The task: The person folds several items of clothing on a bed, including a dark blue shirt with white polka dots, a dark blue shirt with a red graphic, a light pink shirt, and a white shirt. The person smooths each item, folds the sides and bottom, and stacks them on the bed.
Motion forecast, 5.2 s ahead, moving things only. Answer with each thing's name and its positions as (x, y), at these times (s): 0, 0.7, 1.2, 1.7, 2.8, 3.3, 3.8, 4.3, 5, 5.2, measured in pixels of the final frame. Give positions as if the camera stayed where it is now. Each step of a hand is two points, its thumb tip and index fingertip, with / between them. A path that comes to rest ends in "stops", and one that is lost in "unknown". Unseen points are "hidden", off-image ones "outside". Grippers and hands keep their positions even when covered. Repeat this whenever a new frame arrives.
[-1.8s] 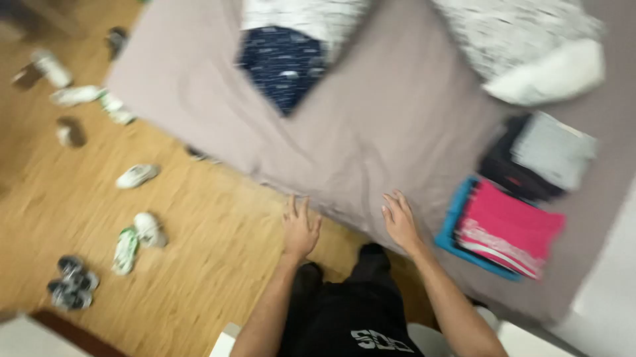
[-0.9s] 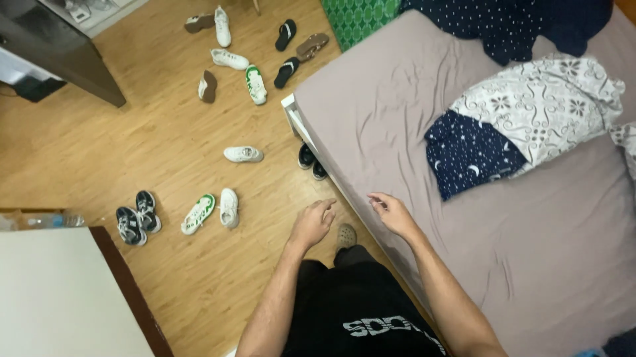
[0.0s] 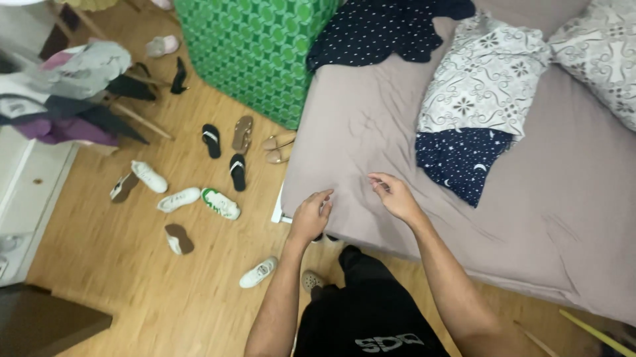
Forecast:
dark blue shirt with white polka dots: (376, 34) (376, 34) (376, 34) (366, 49) (352, 149) (348, 165) (390, 185) (531, 225) (583, 250) (575, 269)
left hand: (329, 204)/(331, 191) (340, 105)/(343, 96) (343, 114)/(340, 90) (345, 114)/(337, 93) (334, 123)/(343, 121) (328, 174)/(320, 164) (366, 193)/(366, 177) (466, 184)/(472, 180) (500, 198)/(501, 206) (519, 207)/(518, 214)
right hand: (375, 185)/(370, 176) (370, 110)/(365, 102) (354, 89)/(358, 71) (350, 99)/(356, 83) (374, 171)/(377, 148) (395, 175)/(382, 174) (442, 186)/(436, 182) (609, 227)/(613, 218) outside outside

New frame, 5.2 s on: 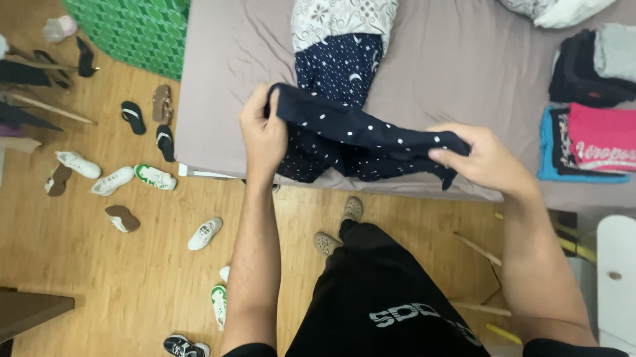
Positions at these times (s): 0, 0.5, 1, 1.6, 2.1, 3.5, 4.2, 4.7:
dark blue shirt with white polka dots: (356, 139) (416, 141) (574, 75) (477, 137) (463, 146) (476, 92) (544, 91) (564, 166)
left hand: (276, 89)/(284, 98) (473, 172)/(443, 153) (515, 98)/(529, 92) (474, 106)/(473, 93) (449, 134)/(443, 129) (408, 70)/(413, 64) (425, 88)/(429, 84) (414, 133)/(418, 124)
right hand: (436, 154)/(430, 132) (483, 113)/(459, 116) outside/(635, 73) (472, 130)/(468, 124) (498, 116)/(503, 114) (570, 64)/(572, 55) outside outside

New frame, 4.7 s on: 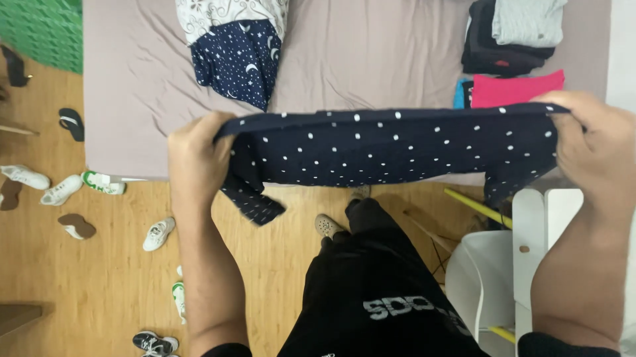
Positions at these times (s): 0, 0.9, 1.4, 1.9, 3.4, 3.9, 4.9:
dark blue shirt with white polka dots: (388, 149) (353, 87) (349, 91) (346, 106) (353, 86) (355, 88) (357, 90)
left hand: (233, 129)/(231, 120) (297, 44)/(295, 46) (299, 60)/(292, 51) (279, 111)/(270, 106) (311, 110)/(304, 109) (307, 100)/(293, 88) (338, 130)/(330, 123)
right hand: (556, 109)/(539, 103) (405, 30)/(403, 32) (388, 47)/(389, 37) (347, 87)/(344, 73) (337, 105)/(335, 94) (328, 98)/(336, 83) (367, 124)/(361, 113)

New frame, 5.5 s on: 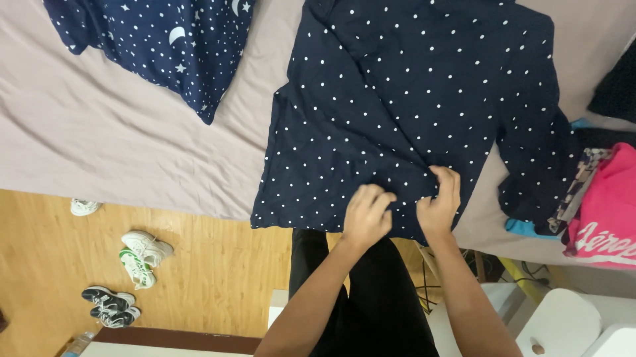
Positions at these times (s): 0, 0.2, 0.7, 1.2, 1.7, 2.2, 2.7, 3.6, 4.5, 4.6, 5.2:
dark blue shirt with white polka dots: (396, 114) (396, 113) (389, 112) (374, 110) (372, 116) (366, 109) (366, 115) (362, 104) (362, 100) (362, 102) (362, 106)
left hand: (385, 209)/(392, 199) (384, 190)/(382, 176) (318, 80)/(314, 74) (274, 72)/(263, 51) (261, 141)/(247, 128) (330, 141)/(320, 122) (443, 126)/(453, 97) (372, 126)/(375, 106) (353, 186)/(357, 162) (338, 173)/(336, 162) (336, 162)/(317, 139)
right hand: (432, 187)/(436, 169) (434, 187)/(434, 167) (340, 205)/(332, 185) (262, 213)/(250, 196) (281, 102)/(273, 65) (375, 102)/(375, 88) (508, 117)/(531, 95) (429, 138)/(444, 108) (376, 184)/(375, 170) (366, 185)/(366, 173) (401, 130)/(405, 109)

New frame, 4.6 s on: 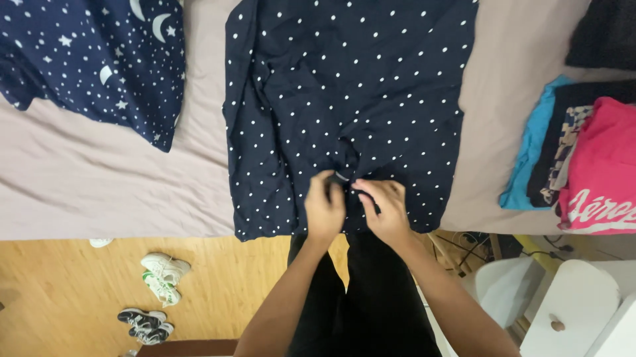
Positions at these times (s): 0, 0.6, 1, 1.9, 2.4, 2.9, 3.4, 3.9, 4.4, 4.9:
dark blue shirt with white polka dots: (346, 107) (347, 111) (335, 109) (351, 100) (343, 117) (327, 120) (336, 107) (376, 112) (371, 112) (392, 108)
left hand: (334, 183)/(330, 172) (330, 172)/(306, 152) (349, 180)/(354, 147) (421, 180)/(430, 163) (293, 176)/(282, 157) (243, 182)/(222, 171) (268, 217)/(255, 180) (352, 229)/(348, 197) (315, 114)/(317, 73) (331, 49)/outside
right hand: (363, 193)/(361, 181) (392, 130)/(392, 109) (402, 90)/(412, 59) (442, 156)/(459, 134) (367, 146)/(366, 131) (238, 82)/(217, 71) (265, 77)/(248, 77) (369, 108)/(342, 87) (338, 176)/(334, 147) (347, 211)/(343, 187)

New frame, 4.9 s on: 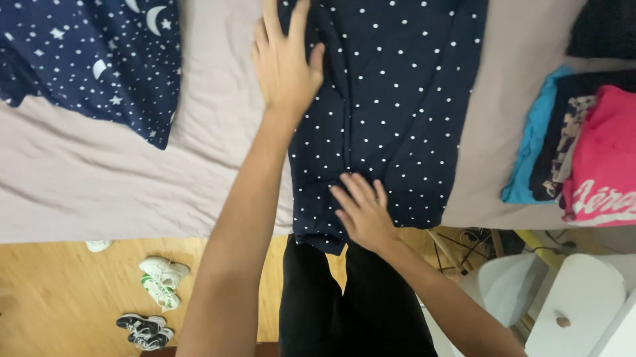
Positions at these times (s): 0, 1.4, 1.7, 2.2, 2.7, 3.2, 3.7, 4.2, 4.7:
dark blue shirt with white polka dots: (380, 107) (353, 109) (346, 104) (350, 108) (351, 109) (342, 112) (344, 106) (350, 119) (346, 123)
left hand: (318, 51)/(304, 3) (382, 85)/(379, 75) (385, 134)/(355, 92) (360, 215)/(353, 191) (354, 185)/(351, 164) (364, 33)/(363, 48) (316, 197)/(288, 181) (312, 237)/(306, 220) (299, 253)/(295, 238)
right hand: (340, 211)/(335, 187) (354, 239)/(358, 205) (348, 240)/(343, 217) (380, 207)/(395, 186) (372, 200)/(401, 169) (365, 207)/(381, 179) (371, 214)/(390, 201) (366, 235)/(377, 213) (361, 239)/(363, 222)

